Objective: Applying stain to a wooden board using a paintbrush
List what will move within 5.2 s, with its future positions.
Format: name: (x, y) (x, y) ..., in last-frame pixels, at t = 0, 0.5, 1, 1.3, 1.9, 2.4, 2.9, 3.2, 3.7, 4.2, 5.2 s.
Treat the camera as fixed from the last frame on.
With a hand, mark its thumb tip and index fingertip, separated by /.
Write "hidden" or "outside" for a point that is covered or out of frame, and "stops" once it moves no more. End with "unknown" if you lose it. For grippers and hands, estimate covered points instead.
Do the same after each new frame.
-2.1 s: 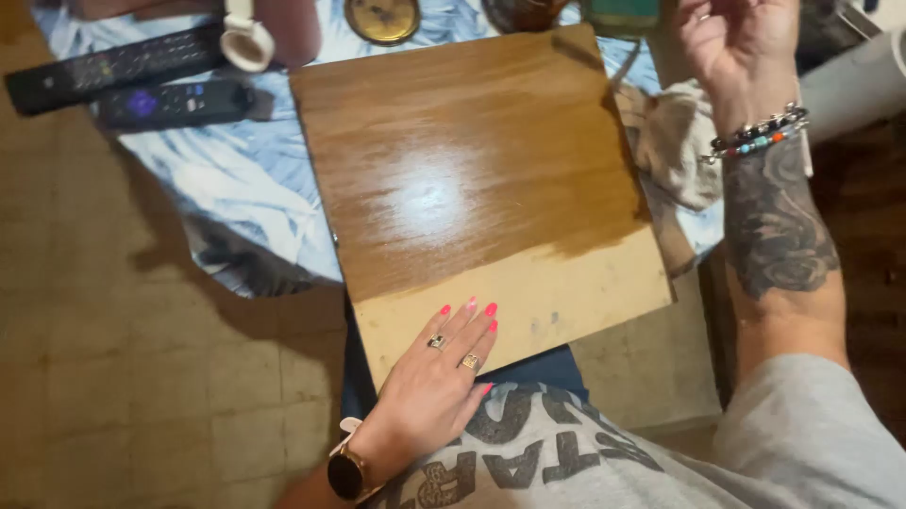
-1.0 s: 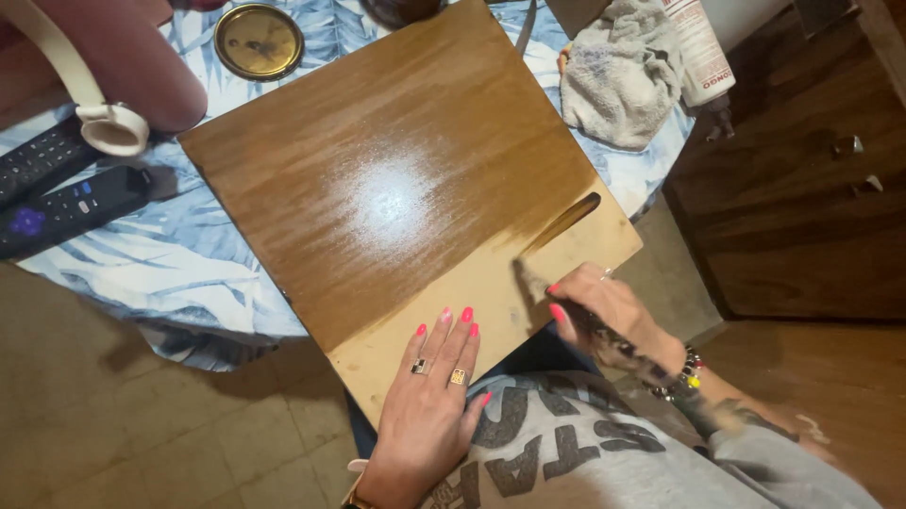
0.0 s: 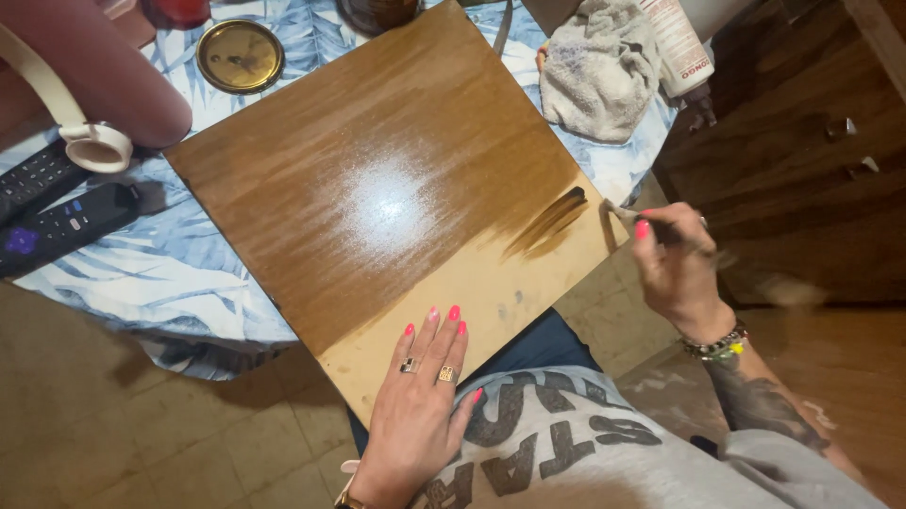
long paint-flecked paintbrush: (677, 236) (748, 183) (748, 155) (741, 144) (736, 132) (721, 120) (706, 119) (669, 187) (717, 157) (697, 185) (678, 237)
right hand: (635, 230)/(632, 224) (668, 192)/(663, 197) (683, 164)/(678, 172) (675, 157)/(670, 164) (670, 145)/(669, 152) (660, 135)/(658, 144) (657, 132)/(653, 141) (622, 186)/(624, 180) (632, 170)/(634, 168) (613, 190)/(616, 187) (601, 238)/(601, 231)

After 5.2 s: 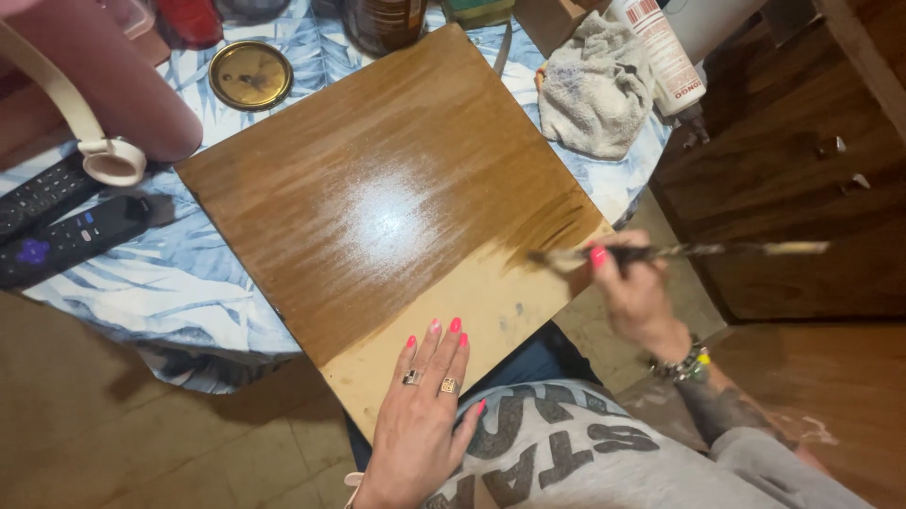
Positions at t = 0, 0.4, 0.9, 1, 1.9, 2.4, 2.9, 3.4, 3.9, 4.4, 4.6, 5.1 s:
long paint-flecked paintbrush: (674, 252) (667, 287) (691, 276) (716, 259) (703, 292) (732, 234) (765, 211) (751, 209) (744, 192) (771, 173) (746, 169) (734, 172)
right hand: (600, 252)/(599, 245) (588, 280)/(583, 276) (606, 272)/(604, 269) (631, 260)/(631, 253) (623, 284)/(617, 281) (656, 240)/(653, 242) (682, 217)/(679, 220) (687, 208)/(680, 222) (680, 190)/(679, 211) (699, 170)/(688, 209) (690, 169)/(683, 198) (679, 170)/(672, 197)

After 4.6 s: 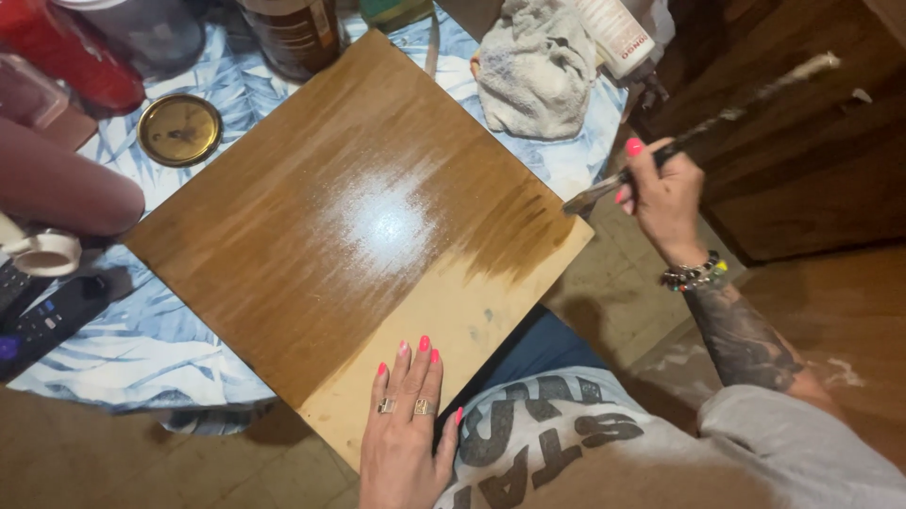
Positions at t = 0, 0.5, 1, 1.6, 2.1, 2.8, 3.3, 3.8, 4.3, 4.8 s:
long paint-flecked paintbrush: (694, 134) (681, 139) (630, 319) (644, 317) (625, 301) (608, 300) (610, 260) (676, 179) (654, 157) (692, 113)
right hand: (635, 143)/(635, 175) (624, 147)/(624, 175) (545, 290)/(556, 291) (551, 293)/(554, 310) (548, 270)/(560, 278) (517, 285)/(525, 299) (533, 243)/(540, 248) (584, 179)/(596, 184) (575, 171)/(578, 185) (627, 125)/(625, 154)

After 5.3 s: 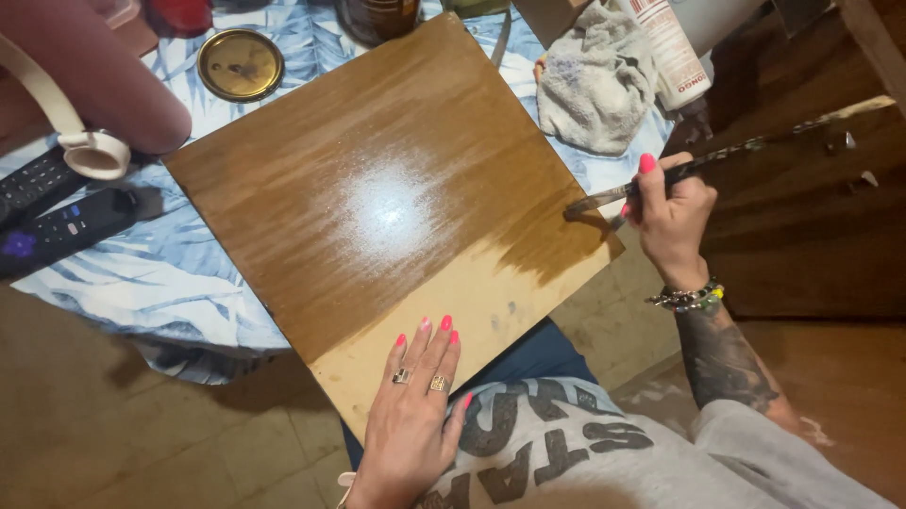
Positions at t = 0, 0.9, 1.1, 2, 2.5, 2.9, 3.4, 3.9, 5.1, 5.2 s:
long paint-flecked paintbrush: (728, 153) (673, 239) (630, 317) (667, 180) (621, 185) (654, 150) (668, 153) (696, 151) (665, 200) (729, 179)
left hand: (469, 395)/(459, 338) (468, 408)/(445, 339) (456, 405)/(443, 341) (451, 402)/(437, 339) (447, 394)/(438, 335) (450, 392)/(441, 337) (455, 393)/(447, 338) (457, 395)/(448, 340) (463, 391)/(455, 336) (462, 392)/(455, 337)
right hand: (650, 155)/(642, 198) (615, 214)/(620, 217) (546, 279)/(551, 275) (606, 185)/(604, 204) (561, 192)/(562, 205) (589, 160)/(588, 180) (602, 162)/(598, 183) (622, 154)/(613, 176) (602, 209)/(599, 220) (650, 177)/(645, 194)

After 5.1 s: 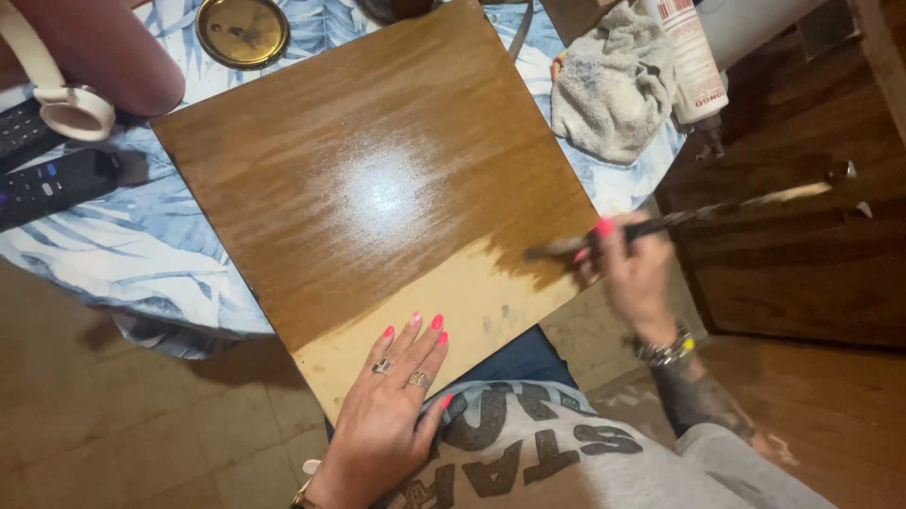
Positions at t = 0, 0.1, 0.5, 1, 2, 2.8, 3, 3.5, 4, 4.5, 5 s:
long paint-flecked paintbrush: (675, 219) (742, 204) (691, 238) (717, 254) outside outside outside outside outside outside (738, 8)
left hand: (450, 396)/(447, 339) (449, 397)/(447, 340) (451, 396)/(448, 340) (451, 398)/(452, 343) (449, 401)/(455, 350) (453, 399)/(457, 355) (453, 401)/(457, 355) (455, 400)/(458, 355) (453, 405)/(457, 354) (451, 408)/(459, 356) (455, 406)/(457, 349)
right hand: (610, 222)/(605, 232) (662, 193)/(654, 210) (625, 235)/(619, 243) (648, 250)/(641, 260) outside outside outside outside outside outside outside

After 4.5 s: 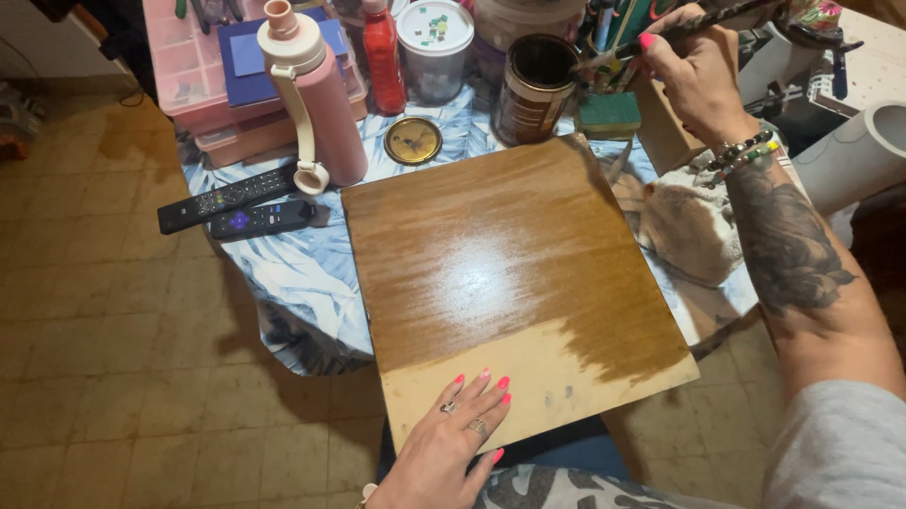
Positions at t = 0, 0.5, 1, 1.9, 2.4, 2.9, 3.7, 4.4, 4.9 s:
long paint-flecked paintbrush: (688, 27) (790, 157) (766, 426) (666, 503) outside (702, 489) outside outside (779, 456)
right hand: (644, 35)/(647, 40) (752, 141)/(741, 142) (699, 399)/(684, 393) (638, 433)/(641, 420) (636, 439)/(637, 428) (664, 431)/(671, 419) (617, 455)/(622, 445) (626, 453)/(632, 442) (729, 406)/(726, 407)

